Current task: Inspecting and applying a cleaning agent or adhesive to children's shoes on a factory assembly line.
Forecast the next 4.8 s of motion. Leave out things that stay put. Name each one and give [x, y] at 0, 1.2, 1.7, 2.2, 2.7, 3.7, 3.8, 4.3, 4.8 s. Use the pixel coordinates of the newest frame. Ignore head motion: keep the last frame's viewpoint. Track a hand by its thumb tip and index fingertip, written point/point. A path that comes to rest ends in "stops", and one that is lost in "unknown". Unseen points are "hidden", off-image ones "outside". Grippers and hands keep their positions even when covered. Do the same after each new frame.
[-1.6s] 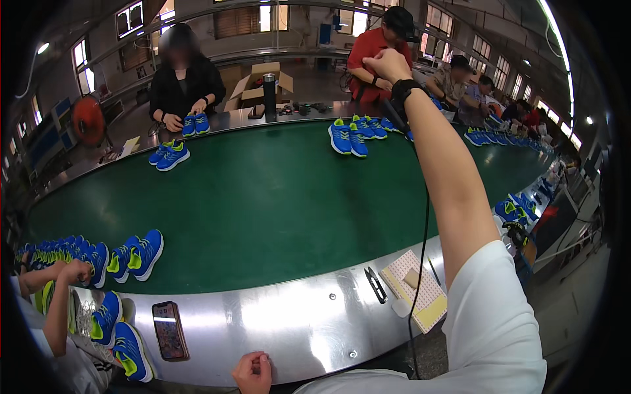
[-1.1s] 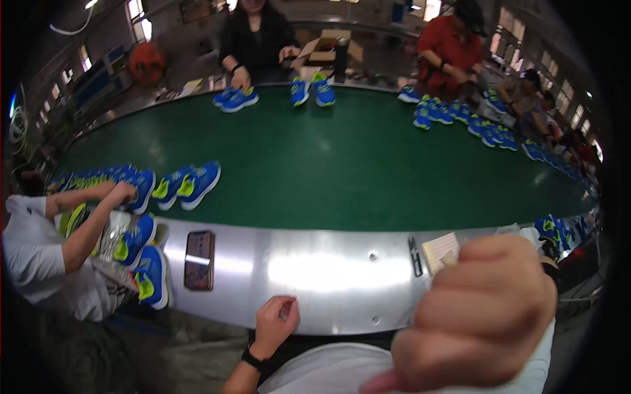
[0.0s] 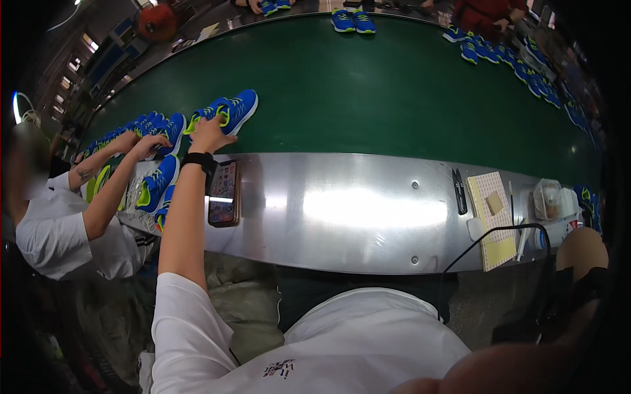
blue and lime children's sneaker: [205, 117] [360, 228] [339, 222] [346, 224] [358, 236] [349, 216] [348, 216] [350, 228] [356, 230]
blue and lime children's sneaker: [237, 110] [393, 200] [392, 202] [406, 226] [408, 230] [398, 214] [401, 213] [406, 223] [395, 224]
left hand: [234, 142]/[225, 123] [355, 256]/[343, 218] [327, 244]/[330, 229] [336, 252]/[327, 220] [343, 240]/[338, 214] [332, 203]/[364, 204] [330, 200]/[361, 203] [329, 212]/[363, 213] [335, 218]/[357, 209]
right hand: [473, 368]/[500, 356] [416, 248]/[427, 223] [407, 224]/[407, 202] [419, 254]/[425, 215] [430, 241]/[439, 208] [445, 206]/[422, 199] [447, 202]/[420, 199] [447, 210]/[421, 210] [434, 213]/[418, 198]

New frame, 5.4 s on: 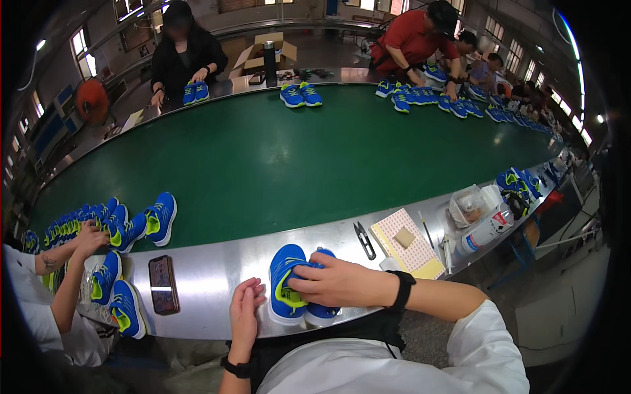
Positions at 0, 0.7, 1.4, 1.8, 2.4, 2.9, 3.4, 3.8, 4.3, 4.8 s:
blue and lime children's sneaker: [288, 283] [364, 187] [420, 105] [420, 105] [420, 105] hidden hidden hidden hidden hidden
blue and lime children's sneaker: [321, 286] [385, 103] [403, 105] [403, 105] [403, 105] hidden hidden hidden hidden hidden
blue and lime children's sneaker: [133, 230] [133, 230] [153, 222] [127, 213] [129, 215] [275, 282] [265, 289] [276, 293] [266, 291] [274, 294]
blue and lime children's sneaker: [161, 218] [161, 218] [177, 212] [164, 213] [165, 219] [329, 263] [318, 270] [321, 284] [324, 278] [318, 282]
left hand: [247, 288]/[257, 279] [252, 298]/[256, 297] [183, 237]/[172, 219] [154, 237]/[144, 221] [171, 198]/[165, 186] [270, 308]/[264, 281] [258, 307]/[255, 295] [267, 315]/[270, 298] [264, 316]/[247, 292] [272, 315]/[253, 292]
right hand: [319, 294]/[308, 291] [371, 4]/[377, 8] [407, 312]/[423, 312] [362, 323]/[367, 319] [359, 335]/[360, 330] [334, 293]/[345, 265] [326, 286]/[341, 267] [336, 303]/[329, 274] [337, 300]/[341, 263] [327, 308]/[329, 269]

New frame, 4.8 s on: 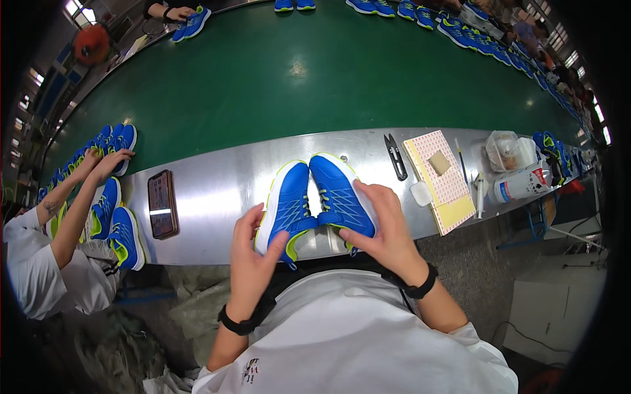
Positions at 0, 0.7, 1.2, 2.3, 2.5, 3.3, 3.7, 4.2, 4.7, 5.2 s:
blue and lime children's sneaker: [287, 211] [280, 187] [286, 193] [379, 4] outside [394, 11] stops
blue and lime children's sneaker: [342, 199] [331, 178] [320, 189] outside [363, 7] stops
blue and lime children's sneaker: hidden hidden hidden [109, 141] [109, 141] [126, 134] [132, 137] [288, 210] [291, 206] [286, 209]
blue and lime children's sneaker: hidden hidden hidden [127, 143] [127, 143] [145, 139] [148, 132] [329, 212] [344, 204] [349, 191]
left hand: [282, 236]/[261, 208] [252, 203]/[270, 188] [262, 207]/[262, 194] [264, 211]/[269, 207] [267, 210]/[272, 205] [152, 163]/[142, 149] [155, 149]/[140, 142] [262, 238]/[248, 209] [275, 235]/[278, 213] [288, 245]/[258, 220]
right hand: [348, 233]/[356, 185] [360, 172]/[338, 161] [356, 181]/[349, 156] outside outside [378, 250]/[375, 227] [360, 251]/[359, 232] [337, 230]/[350, 187] [351, 227]/[341, 206] [353, 234]/[363, 190]

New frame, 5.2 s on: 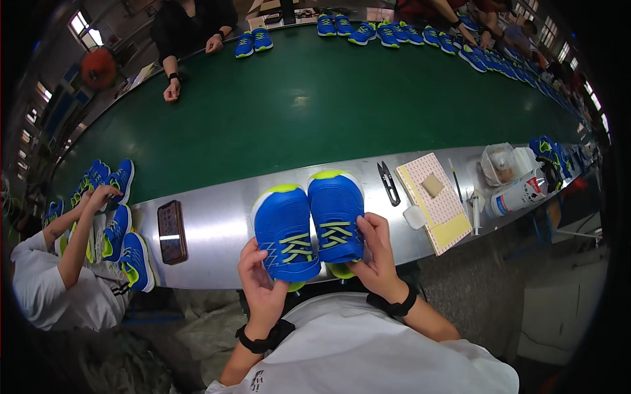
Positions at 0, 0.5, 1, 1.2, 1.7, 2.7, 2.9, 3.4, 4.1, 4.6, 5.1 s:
blue and lime children's sneaker: [285, 236] [290, 237] [283, 223] [284, 222] [289, 258] [317, 204] [332, 192] [334, 199] [343, 199] [381, 50] [373, 47]
blue and lime children's sneaker: [336, 221] [341, 226] [328, 209] [331, 211] [346, 239] [345, 248] [337, 241] [338, 232] [349, 234] [358, 46] [332, 42]
left hand: [288, 269]/[259, 247] [270, 251]/[266, 231] [256, 237]/[282, 227] [254, 240]/[279, 229] [262, 270]/[266, 242] [279, 248]/[282, 245] [280, 251]/[281, 245] [290, 264]/[275, 241] [298, 259]/[296, 256] [299, 257]/[296, 255] [292, 257]/[290, 255]
right hand: [349, 258]/[355, 217] [354, 234]/[360, 205] [355, 211]/[325, 212] [358, 208]/[329, 204] [371, 233]/[349, 213] [333, 236]/[323, 228] [335, 229]/[332, 212] [338, 233]/[319, 209] [343, 254]/[329, 229] [340, 24]/[362, 8] [318, 166]/[315, 127]

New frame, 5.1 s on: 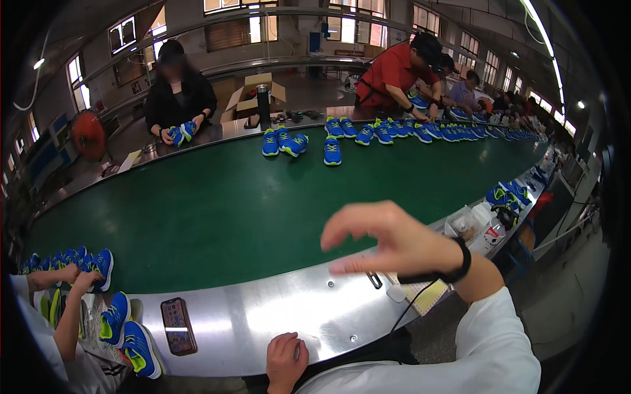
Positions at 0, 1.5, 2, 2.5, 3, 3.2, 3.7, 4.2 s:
left hand: [301, 344]/[299, 343] [309, 317]/[312, 318] [307, 316]/[310, 317] [298, 314]/[303, 315] [299, 314]/[302, 316] [299, 314]/[303, 316] [303, 316]/[308, 318] [312, 317]/[316, 317]
right hand: [340, 272]/[335, 246] [304, 321]/[307, 324] [304, 316]/[306, 319] [303, 318]/[306, 320] [303, 321]/[296, 317] [302, 320]/[297, 317] [304, 322]/[300, 323] [309, 324]/[302, 324]

